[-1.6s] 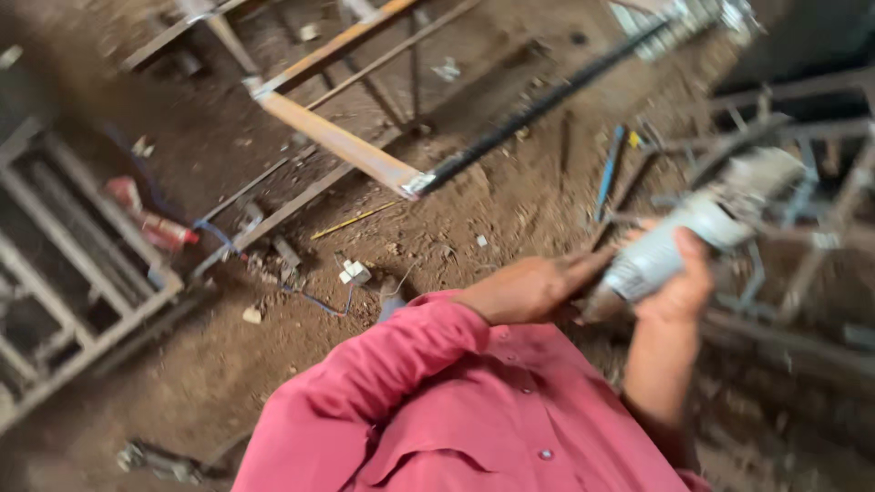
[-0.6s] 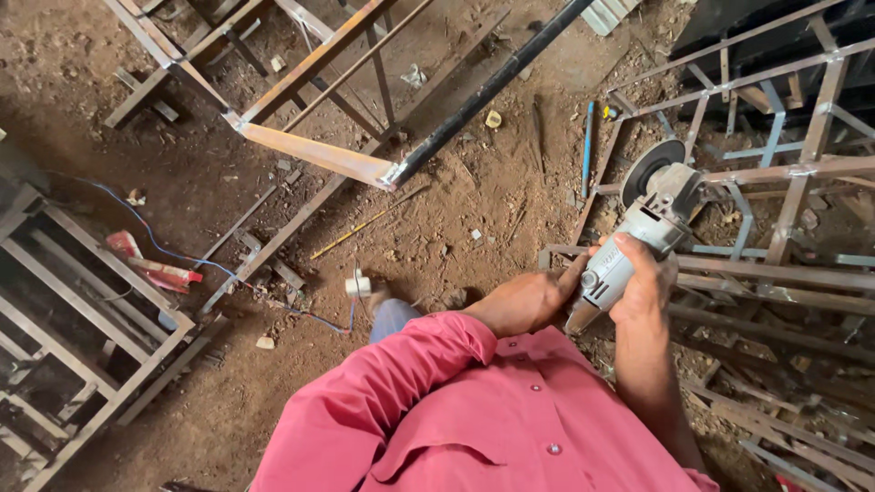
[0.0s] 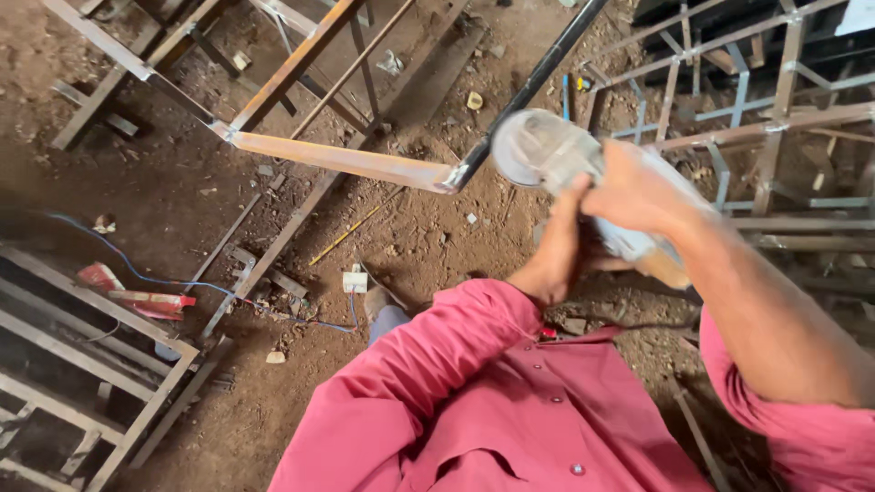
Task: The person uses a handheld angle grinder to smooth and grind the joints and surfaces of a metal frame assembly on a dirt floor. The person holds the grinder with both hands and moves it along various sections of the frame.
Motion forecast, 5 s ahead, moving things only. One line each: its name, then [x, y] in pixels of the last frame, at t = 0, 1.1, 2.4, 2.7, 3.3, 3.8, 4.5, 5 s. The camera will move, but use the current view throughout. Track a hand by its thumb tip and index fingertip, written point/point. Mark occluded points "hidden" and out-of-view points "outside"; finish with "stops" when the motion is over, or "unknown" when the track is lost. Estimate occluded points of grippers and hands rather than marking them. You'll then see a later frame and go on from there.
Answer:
grey angle grinder: [591, 184] [513, 155] [503, 154] [501, 152] [498, 152] [491, 155] [488, 157] [497, 169]
left hand: [577, 179]/[611, 190] [493, 153]/[563, 165] [510, 178]/[569, 169] [503, 177]/[562, 167] [495, 172]/[559, 164] [483, 173]/[546, 166] [477, 171]/[542, 170] [491, 187]/[555, 192]
right hand: [584, 196]/[594, 165] [512, 169]/[533, 135] [514, 177]/[523, 139] [506, 176]/[517, 137] [499, 177]/[514, 142] [489, 178]/[506, 141] [488, 184]/[506, 151] [492, 193]/[517, 163]

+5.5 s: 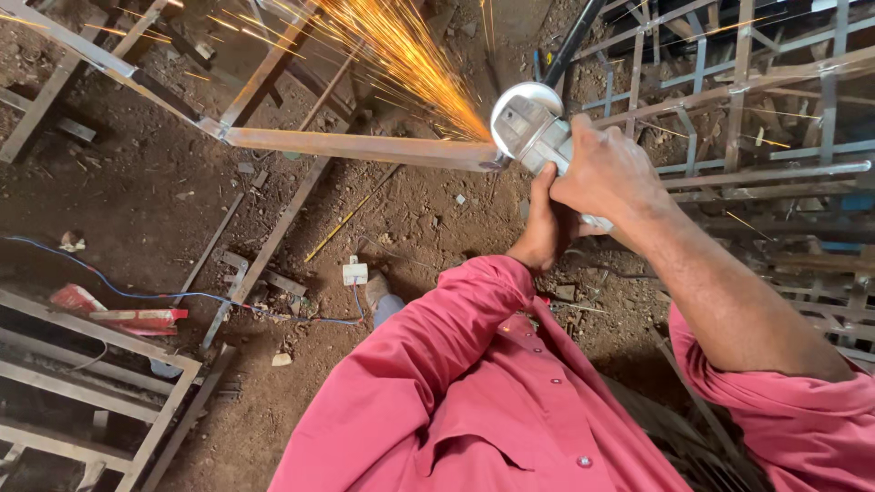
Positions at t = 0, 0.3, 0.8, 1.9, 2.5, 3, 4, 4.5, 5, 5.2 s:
grey angle grinder: [555, 146] [554, 152] [540, 213] [458, 234] [472, 244] [521, 222] [635, 43] [602, 41] [613, 37] [610, 36]
left hand: [547, 164]/[599, 167] [546, 170]/[593, 173] [543, 238]/[566, 243] [438, 289]/[437, 251] [460, 297]/[445, 261] [515, 281]/[495, 240] [645, 99]/[614, 81] [599, 95]/[581, 72] [622, 78]/[602, 48] [619, 81]/[602, 55]
right hand: [556, 174]/[582, 137] [557, 181]/[582, 148] [540, 248]/[571, 215] [446, 252]/[446, 239] [466, 254]/[462, 237] [513, 234]/[505, 217] [643, 47]/[625, 40] [626, 35]/[599, 36] [633, 43]/[606, 37] [632, 41]/[606, 39]

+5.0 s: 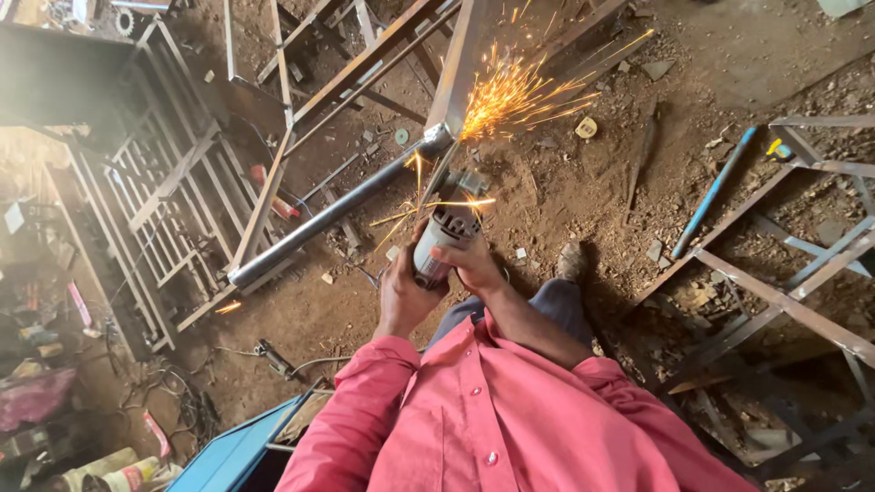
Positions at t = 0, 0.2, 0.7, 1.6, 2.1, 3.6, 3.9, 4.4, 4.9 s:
grey angle grinder: [447, 225] [450, 222] [452, 222] [509, 206] [484, 223] [503, 156] [545, 148] [533, 160] [511, 155]
left hand: [443, 275]/[419, 232] [445, 274]/[420, 237] [449, 275]/[422, 236] [516, 287]/[497, 241] [507, 296]/[496, 255] [510, 204]/[570, 233] [568, 186]/[640, 210] [537, 185]/[609, 213] [504, 180]/[585, 204]
right hand: [433, 250]/[427, 223] [437, 247]/[427, 224] [440, 242]/[430, 225] [481, 237]/[486, 209] [455, 259]/[467, 233] [468, 191]/[493, 176] [497, 170]/[515, 153] [488, 180]/[517, 172] [463, 177]/[508, 166]

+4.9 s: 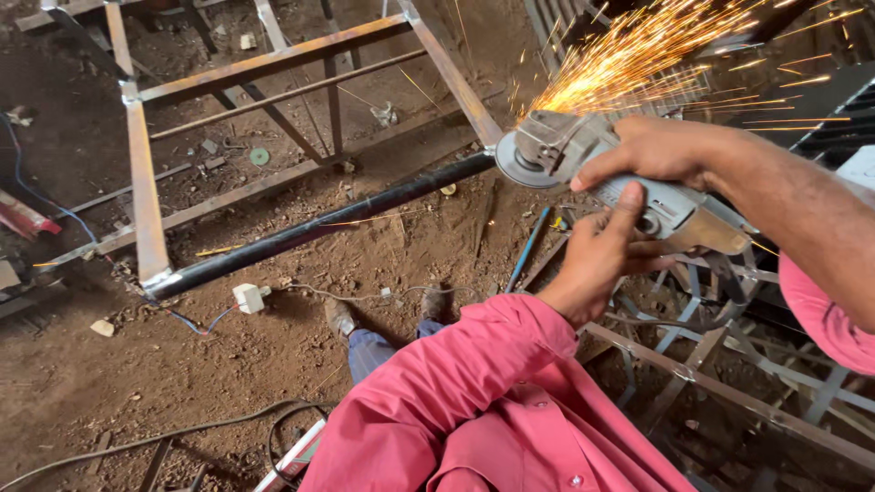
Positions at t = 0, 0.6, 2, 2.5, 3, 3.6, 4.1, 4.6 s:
grey angle grinder: [615, 175] [640, 181] [620, 181] [607, 169] [614, 174] [582, 178] [558, 216] [502, 226]
left hand: [628, 190]/[654, 215] [650, 201]/[668, 231] [645, 201]/[655, 223] [638, 203]/[645, 217] [629, 203]/[641, 216] [597, 211]/[607, 234] [557, 278]/[554, 275] [469, 306]/[470, 278]
right hand: [580, 185]/[589, 185] [611, 188]/[615, 192] [602, 189]/[603, 194] [599, 188]/[588, 178] [601, 193]/[606, 187] [566, 195]/[571, 185] [536, 223]/[543, 221] [480, 241]/[492, 227]

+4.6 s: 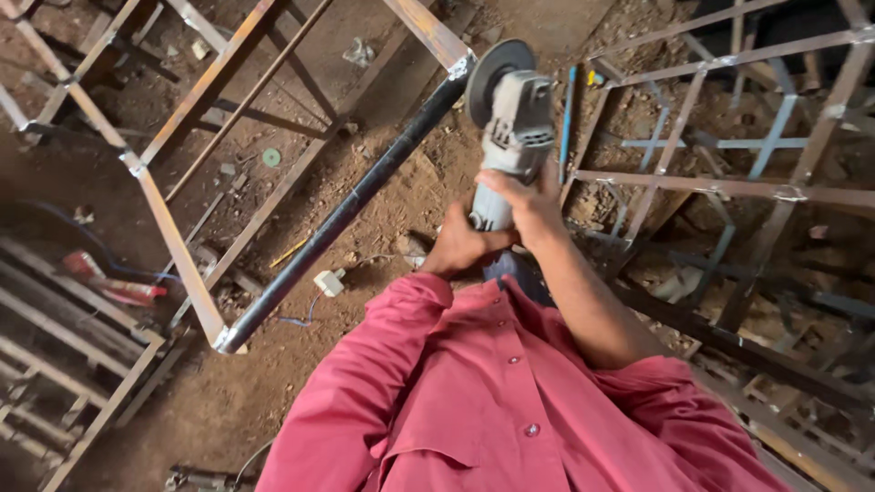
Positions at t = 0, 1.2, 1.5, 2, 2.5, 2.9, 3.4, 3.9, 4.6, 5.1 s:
grey angle grinder: [511, 145] [475, 179] [473, 173] [468, 181] [491, 159] [503, 161] [511, 165] [492, 169] [479, 160] [480, 167]
left hand: [509, 240]/[502, 209] [491, 250]/[463, 205] [476, 248]/[445, 214] [476, 248]/[430, 217] [509, 232]/[460, 204] [533, 226]/[501, 192] [536, 228]/[506, 206] [509, 242]/[464, 220] [494, 230]/[448, 205] [494, 232]/[452, 217]
right hand: [491, 177]/[499, 154] [479, 204]/[458, 185] [486, 195]/[456, 174] [492, 196]/[447, 180] [514, 173]/[478, 164] [513, 189]/[491, 169] [517, 183]/[493, 174] [510, 184]/[481, 169] [500, 169]/[463, 159] [503, 181]/[463, 167]

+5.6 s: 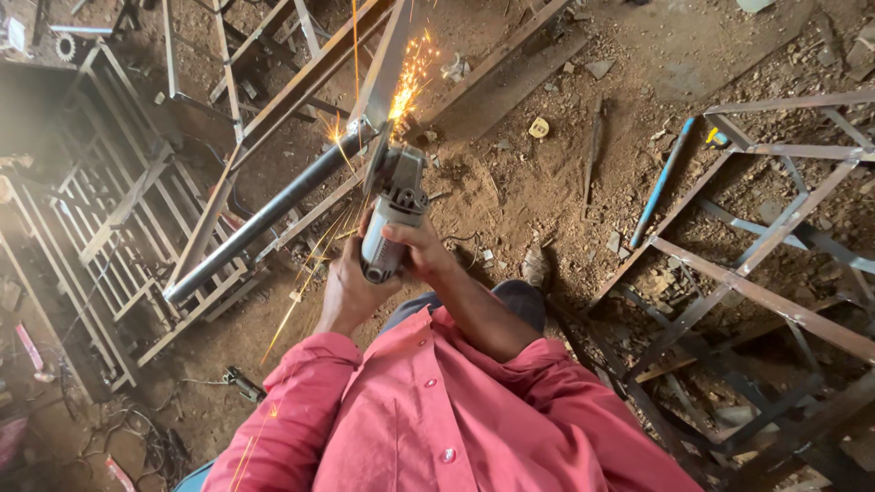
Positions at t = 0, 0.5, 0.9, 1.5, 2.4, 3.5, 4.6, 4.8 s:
grey angle grinder: [394, 210] [402, 209] [390, 221] [421, 204] [434, 195] [419, 155] [409, 162] [445, 175]
left hand: [398, 277]/[370, 242] [401, 278]/[381, 237] [402, 289]/[380, 236] [436, 280]/[437, 246] [457, 277]/[455, 236] [456, 257]/[481, 213] [429, 266]/[457, 227] [447, 269]/[473, 233]
right hand: [387, 231]/[371, 208] [389, 230]/[383, 210] [375, 248]/[371, 225] [388, 237]/[401, 216] [404, 234]/[421, 199] [384, 189]/[446, 150] [374, 197]/[432, 160] [401, 195]/[434, 175]

